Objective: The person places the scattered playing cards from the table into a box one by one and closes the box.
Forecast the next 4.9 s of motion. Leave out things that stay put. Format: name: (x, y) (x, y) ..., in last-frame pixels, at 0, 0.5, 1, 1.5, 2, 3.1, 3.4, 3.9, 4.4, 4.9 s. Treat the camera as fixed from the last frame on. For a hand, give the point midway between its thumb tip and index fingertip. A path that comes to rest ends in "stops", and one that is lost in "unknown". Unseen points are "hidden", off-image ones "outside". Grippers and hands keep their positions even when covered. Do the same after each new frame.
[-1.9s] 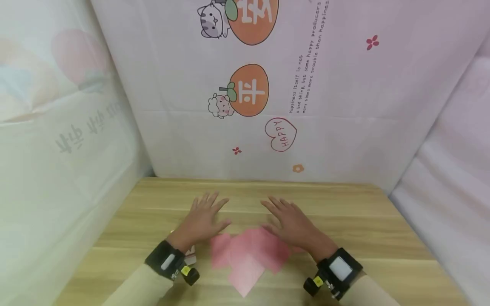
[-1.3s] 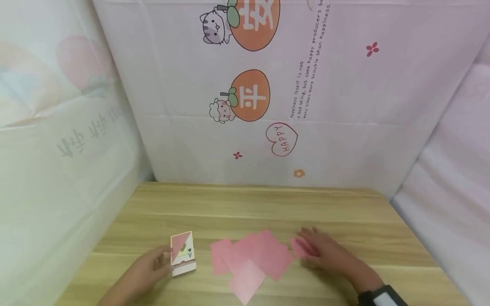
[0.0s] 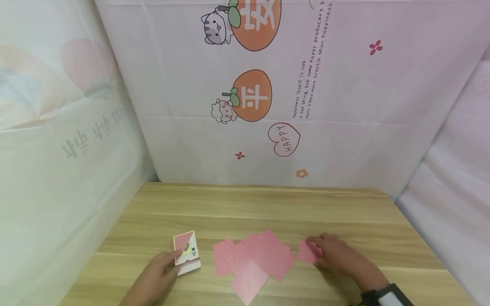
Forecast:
playing card box: (186, 248) (185, 246) (182, 246) (189, 248) (194, 238) (212, 235) (216, 235) (217, 236) (213, 234) (218, 237)
pink-backed playing card: (310, 252) (311, 256) (312, 258) (315, 261) (294, 249) (230, 269) (227, 268) (223, 261) (219, 250) hidden
left hand: (186, 260) (183, 253) (180, 251) (189, 254) (194, 250) (213, 248) (214, 246) (217, 245) (215, 244) (221, 248)
right hand: (315, 254) (316, 256) (315, 252) (318, 256) (303, 245) (242, 265) (240, 264) (238, 259) (234, 253) (232, 242)

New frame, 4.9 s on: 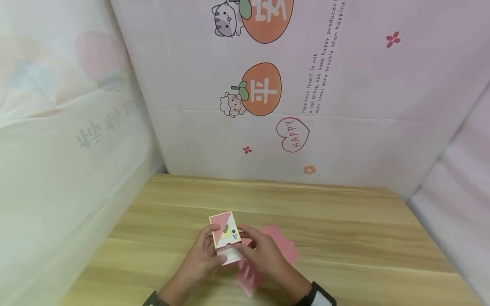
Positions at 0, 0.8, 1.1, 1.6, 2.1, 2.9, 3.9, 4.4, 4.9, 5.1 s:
playing card box: (225, 230) (214, 231) (210, 229) stops
pink-backed playing card: (279, 255) (279, 255) (279, 255) (274, 251) (274, 253) (280, 255) (284, 239) (291, 228) (284, 227) (273, 230)
left hand: (227, 242) (217, 243) (213, 242) stops
right hand: (238, 236) (284, 225) (289, 233) (278, 252) (278, 254) (280, 251) (296, 239) (298, 230) (291, 222) (286, 229)

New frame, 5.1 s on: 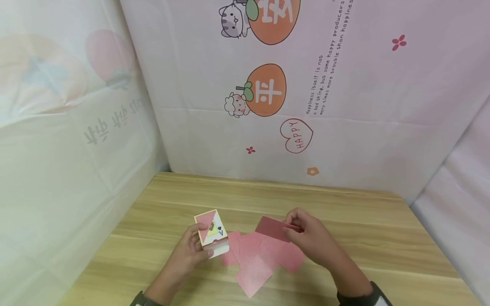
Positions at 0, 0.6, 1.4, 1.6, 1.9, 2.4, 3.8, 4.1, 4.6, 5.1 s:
pink-backed playing card: (276, 229) (249, 248) (225, 262) (224, 259) (222, 254) (220, 242) hidden hidden hidden hidden
pink-backed playing card: (254, 275) (254, 275) (254, 275) (254, 275) (254, 275) (254, 275) (254, 275) (254, 275) (253, 278) (247, 266)
right hand: (290, 229) (256, 250) (236, 265) (234, 263) (233, 261) (236, 245) (291, 245) (276, 251) (266, 263) (272, 256)

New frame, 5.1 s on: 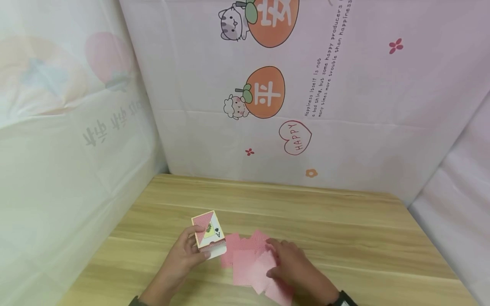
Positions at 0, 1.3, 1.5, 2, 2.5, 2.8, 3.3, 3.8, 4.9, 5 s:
pink-backed playing card: (273, 255) (282, 239) (279, 239) (270, 237) (264, 237) (248, 245) (226, 261) (222, 257) hidden hidden
pink-backed playing card: (280, 290) (288, 274) stops
right hand: (271, 258) (293, 239) (287, 228) (280, 230) (267, 240) (251, 250) (234, 267) (229, 267) (252, 236) (259, 236)

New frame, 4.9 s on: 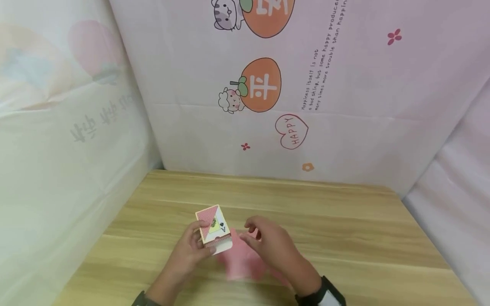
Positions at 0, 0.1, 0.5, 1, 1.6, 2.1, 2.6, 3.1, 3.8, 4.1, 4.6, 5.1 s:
playing card box: (213, 224) (212, 224) (211, 224) (209, 224) (208, 224) (209, 224) (210, 225) (208, 224) (207, 224) (207, 224) (206, 224) (203, 222)
pink-backed playing card: hidden hidden hidden hidden hidden hidden (272, 255) (281, 247) (286, 243) (284, 232) (275, 214) (237, 229)
pink-backed playing card: (285, 271) (285, 271) (285, 271) (285, 271) (285, 280) (284, 282) (286, 290) (280, 297) stops
left hand: (217, 237) (215, 236) (214, 237) (213, 236) (212, 237) (213, 237) (213, 239) (212, 237) (211, 237) (211, 237) (211, 237) (207, 234)
right hand: (248, 233) (255, 233) (270, 240) (262, 253) (254, 260) (254, 258) (263, 245) (282, 231) (290, 229) (291, 226) (286, 212) (252, 234)

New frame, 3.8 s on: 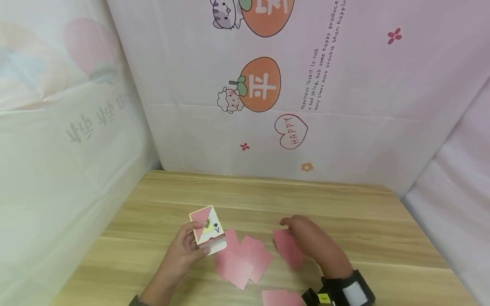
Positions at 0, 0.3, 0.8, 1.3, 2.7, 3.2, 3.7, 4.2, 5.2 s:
playing card box: (207, 225) (206, 226) (205, 225) (203, 224) (209, 227) (218, 233) (212, 229) (204, 226) (198, 228)
pink-backed playing card: (286, 244) (285, 233) (275, 215) (237, 231) (220, 257) hidden hidden hidden hidden
pink-backed playing card: (295, 258) (294, 265) (294, 265) (294, 265) (294, 265) (294, 265) (296, 266) (296, 267) (279, 284)
left hand: (211, 238) (211, 238) (210, 238) (207, 236) (212, 239) (221, 245) (215, 242) (208, 240) (203, 242)
right hand: (290, 230) (291, 226) (286, 213) (252, 235) (229, 253) (236, 245) (255, 239) (299, 260) (270, 292)

